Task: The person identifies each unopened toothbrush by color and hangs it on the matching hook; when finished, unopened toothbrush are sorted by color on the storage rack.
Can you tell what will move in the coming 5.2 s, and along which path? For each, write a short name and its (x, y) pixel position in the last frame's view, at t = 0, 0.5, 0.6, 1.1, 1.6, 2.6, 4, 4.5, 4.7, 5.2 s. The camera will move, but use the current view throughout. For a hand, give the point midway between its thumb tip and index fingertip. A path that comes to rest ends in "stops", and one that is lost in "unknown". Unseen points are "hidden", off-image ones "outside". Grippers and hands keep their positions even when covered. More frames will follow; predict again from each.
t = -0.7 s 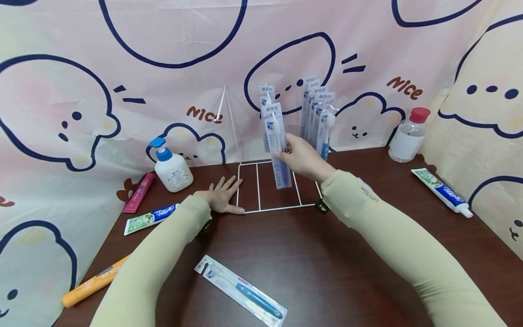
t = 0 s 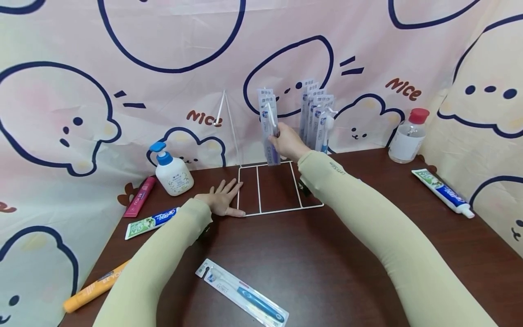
packaged purple toothbrush: (378, 206) (378, 206) (378, 206) (381, 209) (383, 212) (367, 196) (273, 144) (273, 140) stops
right hand: (264, 133) (274, 149) (275, 159) (334, 195) (372, 203) (354, 195) (266, 142) (268, 144) (274, 159) (246, 252)

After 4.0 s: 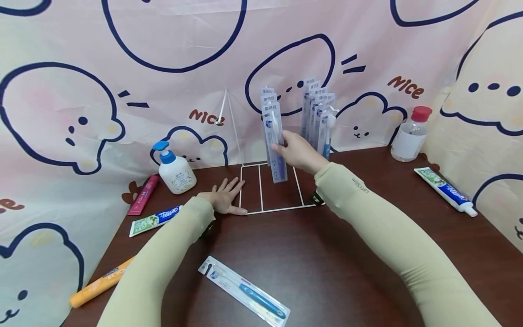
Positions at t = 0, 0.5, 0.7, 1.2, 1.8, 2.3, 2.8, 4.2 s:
packaged blue toothbrush: (244, 292) (244, 292) (244, 292) (244, 292) (263, 271) (285, 244) (304, 219) (334, 143)
right hand: (267, 141) (269, 143) (275, 158) (247, 249) (257, 260) (286, 246) (305, 223) (325, 142)

